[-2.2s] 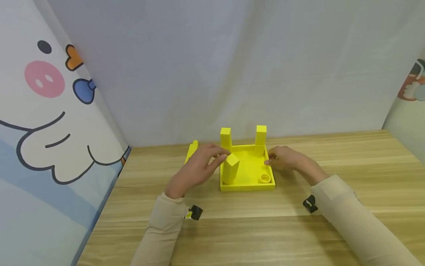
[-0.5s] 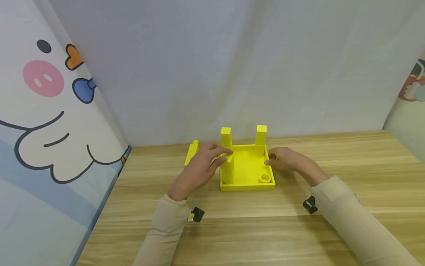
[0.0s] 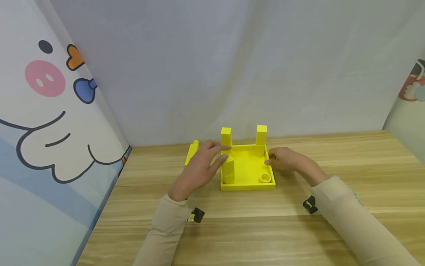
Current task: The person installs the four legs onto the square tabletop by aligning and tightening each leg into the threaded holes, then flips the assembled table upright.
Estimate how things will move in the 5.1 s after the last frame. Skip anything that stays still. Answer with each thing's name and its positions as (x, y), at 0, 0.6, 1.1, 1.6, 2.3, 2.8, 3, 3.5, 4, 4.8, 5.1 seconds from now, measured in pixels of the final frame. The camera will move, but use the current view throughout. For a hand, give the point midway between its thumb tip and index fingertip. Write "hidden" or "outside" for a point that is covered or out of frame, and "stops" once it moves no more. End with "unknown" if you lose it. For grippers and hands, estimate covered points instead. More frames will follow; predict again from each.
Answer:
left hand: (226, 153) (224, 156) (225, 158) (224, 157) (225, 159) (225, 159) (224, 158) (222, 162) (222, 162) (195, 149) (192, 155)

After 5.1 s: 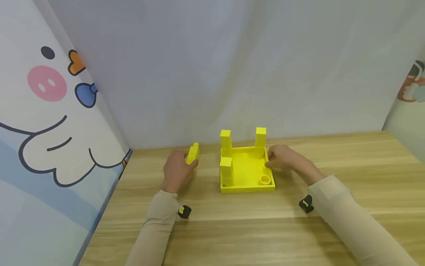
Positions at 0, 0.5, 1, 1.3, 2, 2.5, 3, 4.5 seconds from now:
yellow square table leg: (193, 154) (192, 156) (192, 154) (195, 152) (205, 133) (217, 131) (250, 147) (264, 164)
left hand: (192, 157) (190, 167) (189, 160) (191, 156) (199, 139) (208, 136) (237, 150) (256, 159)

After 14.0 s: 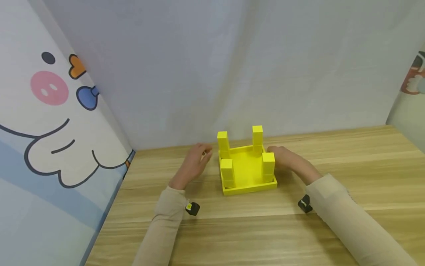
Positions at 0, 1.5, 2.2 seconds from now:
yellow square table leg: (227, 173) (227, 173) (220, 147)
yellow square table leg: (268, 167) (268, 167) (267, 143)
left hand: (210, 150) (220, 168) (217, 160)

